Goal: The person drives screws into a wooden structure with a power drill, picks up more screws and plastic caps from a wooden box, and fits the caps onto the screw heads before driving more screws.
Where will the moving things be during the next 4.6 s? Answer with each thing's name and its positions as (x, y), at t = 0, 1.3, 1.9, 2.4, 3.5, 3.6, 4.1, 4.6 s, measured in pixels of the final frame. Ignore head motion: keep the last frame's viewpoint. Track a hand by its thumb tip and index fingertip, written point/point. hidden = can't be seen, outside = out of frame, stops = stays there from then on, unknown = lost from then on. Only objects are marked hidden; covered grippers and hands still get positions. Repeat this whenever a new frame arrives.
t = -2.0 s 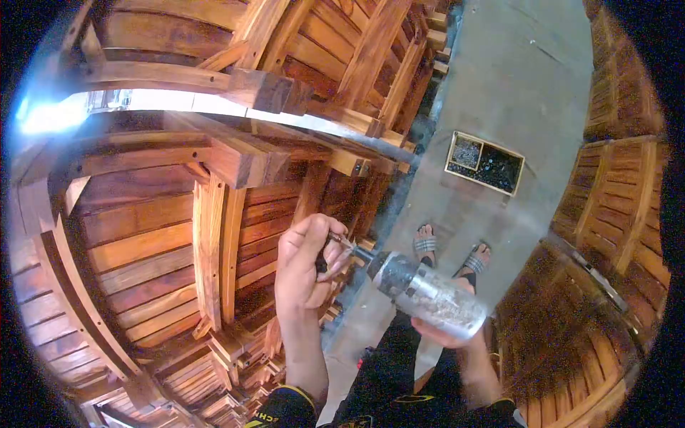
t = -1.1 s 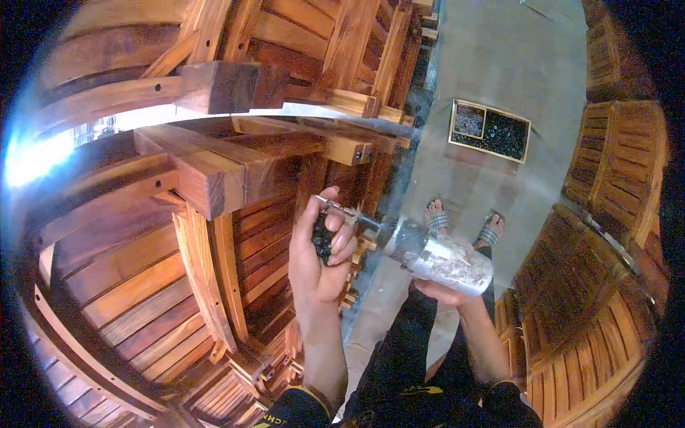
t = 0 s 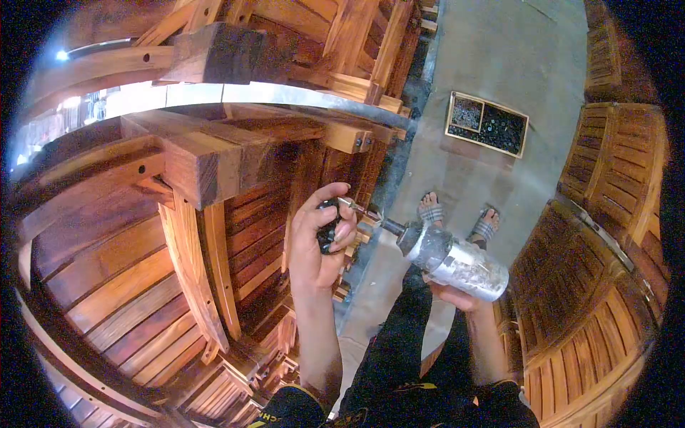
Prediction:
silver power drill: (452, 260) (461, 260) (453, 258) (429, 255) (394, 234) (396, 233) (395, 234) (402, 232)
handful of black plastic caps: (326, 232) (340, 234) (348, 240) (331, 240) (297, 228) (298, 229) (302, 242) (307, 281)
black plastic foot cap: hidden (344, 201) (343, 194) (316, 198) (259, 180) (259, 180) (258, 181) (267, 171)
left hand: (330, 211)/(341, 188) (343, 198)/(356, 186) (339, 192)/(358, 183) (314, 191)/(333, 179) (256, 181)/(279, 140) (257, 180)/(279, 140) (265, 196)/(288, 160) (306, 244)/(325, 228)
right hand: (434, 289)/(429, 262) (444, 292)/(449, 269) (444, 286)/(444, 259) (426, 283)/(422, 249) (398, 259)/(403, 229) (399, 258)/(403, 228) (399, 260)/(399, 229) (395, 261)/(394, 225)

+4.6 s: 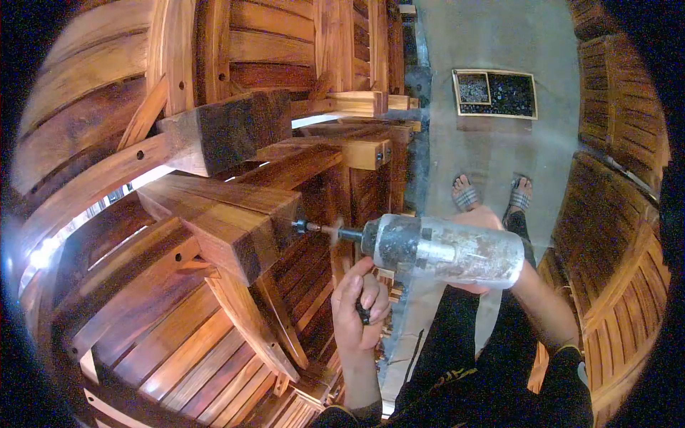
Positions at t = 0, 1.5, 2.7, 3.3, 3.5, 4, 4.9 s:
silver power drill: (443, 250) (436, 244) (480, 300) (489, 273) (508, 273) stops
handful of black plastic caps: (363, 312) (356, 318) (369, 320) (368, 288) (376, 284) (382, 275) (390, 279)
left hand: (355, 279)/(369, 259) (346, 288)/(364, 279) (336, 271)/(378, 275) (350, 254)/(374, 253) (363, 249)/(385, 247) (360, 238)/(385, 226) (374, 241)/(393, 228)
right hand: (442, 279)/(434, 246) (437, 277)/(422, 247) (482, 321)/(479, 291) (478, 290)/(476, 267) (494, 293)/(494, 271) (500, 295)/(501, 277) (506, 297)/(503, 271)

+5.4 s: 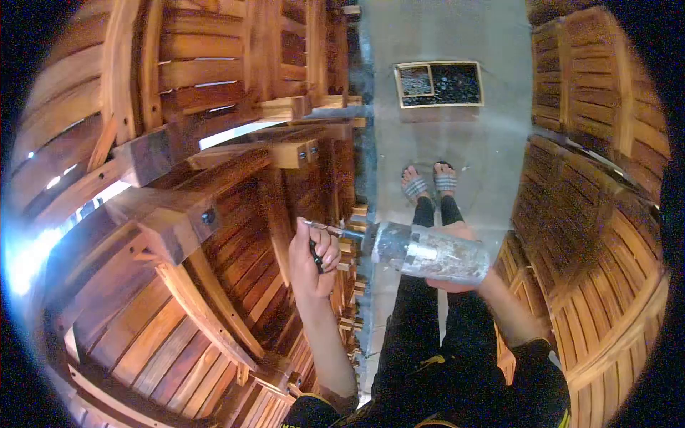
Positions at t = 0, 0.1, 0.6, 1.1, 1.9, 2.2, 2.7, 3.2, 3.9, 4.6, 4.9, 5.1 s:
silver power drill: (428, 253) (431, 255) (459, 236) (461, 225) (454, 248) (443, 257) (391, 270) (323, 265) (305, 264) stops
handful of black plastic caps: (316, 256) (334, 250) (369, 231) (344, 217) (332, 240) (315, 267) (255, 285) (210, 274) (203, 277) (203, 278) (240, 287) (254, 310)
black plastic foot cap: hidden hidden hidden hidden (331, 219) (320, 239) (268, 257) (216, 243) (204, 242) (202, 244) (191, 240) (190, 240)
left hand: (300, 221)/(313, 241) (324, 216)/(334, 234) (362, 205)/(373, 209) (332, 186)/(352, 188) (314, 206)/(344, 203) (301, 230)/(329, 226) (236, 250)/(266, 245) (189, 249)/(199, 217) (188, 246)/(183, 209) (188, 253)/(185, 214) (227, 264)/(228, 241) (247, 287)/(246, 276)
right hand: (422, 278)/(413, 250) (426, 280)/(417, 253) (455, 264)/(453, 240) (455, 257)/(455, 233) (452, 274)/(447, 247) (439, 282)/(433, 262) (394, 287)/(379, 258) (333, 293)/(320, 256) (321, 291)/(307, 255) (324, 295)/(306, 254) (315, 296)/(300, 259) (313, 298)/(294, 259)

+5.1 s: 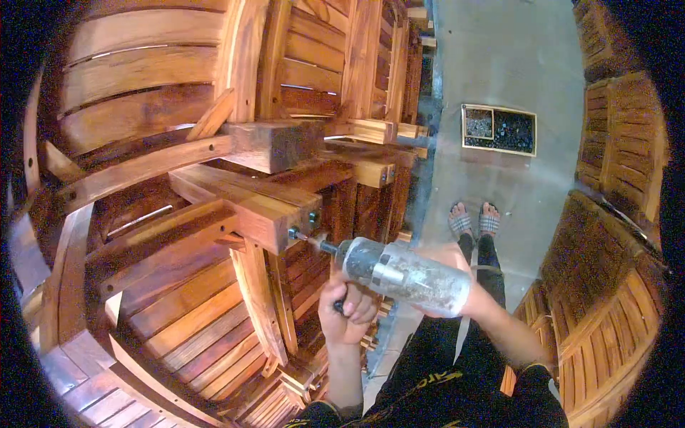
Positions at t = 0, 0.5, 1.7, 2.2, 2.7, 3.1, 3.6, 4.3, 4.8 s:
silver power drill: (405, 275) (402, 268) outside hidden hidden hidden hidden hidden hidden
handful of black plastic caps: (339, 307) (351, 339) outside outside outside outside outside outside hidden
left hand: (336, 286)/(341, 276) (350, 317)/(373, 316) outside outside unknown
right hand: (408, 302)/(399, 269) (406, 296)/(393, 275) outside outside unknown

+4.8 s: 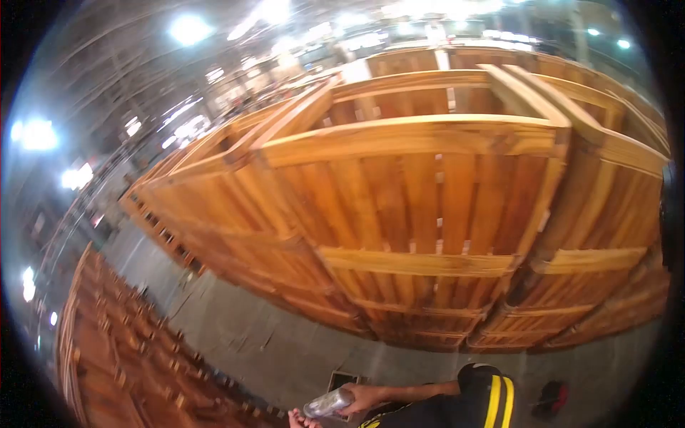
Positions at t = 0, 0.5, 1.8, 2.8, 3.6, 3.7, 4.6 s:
silver power drill: (329, 403) (331, 401) outside outside outside outside outside
left hand: (308, 416)/(300, 411) (292, 408)/(300, 411) outside outside outside outside outside
right hand: (340, 413)/(337, 401) (345, 407)/(341, 395) outside outside outside outside outside

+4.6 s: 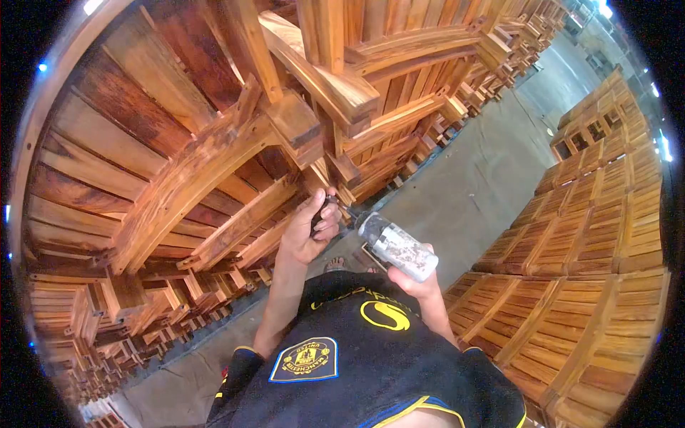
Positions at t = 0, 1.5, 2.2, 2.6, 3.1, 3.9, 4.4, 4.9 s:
silver power drill: (397, 246) (375, 229) stops
handful of black plastic caps: (317, 220) (312, 199) (308, 199) (310, 195) hidden hidden hidden hidden
black plastic foot cap: (331, 199) (315, 162) (314, 163) (302, 172) (313, 165) stops
left hand: (316, 190)/(333, 196) (313, 164)/(332, 154) (311, 166)/(329, 156) (313, 166)/(328, 158) (266, 174)/(271, 162) (254, 153)/(261, 154) (261, 158)/(264, 162) (262, 153)/(266, 161)
right hand: (391, 275)/(388, 252) (372, 247)/(374, 222) (371, 242)/(371, 222) (375, 248)/(380, 226) (368, 244)/(376, 231) (365, 248)/(370, 227) (361, 247)/(367, 226) (361, 246)/(363, 226)

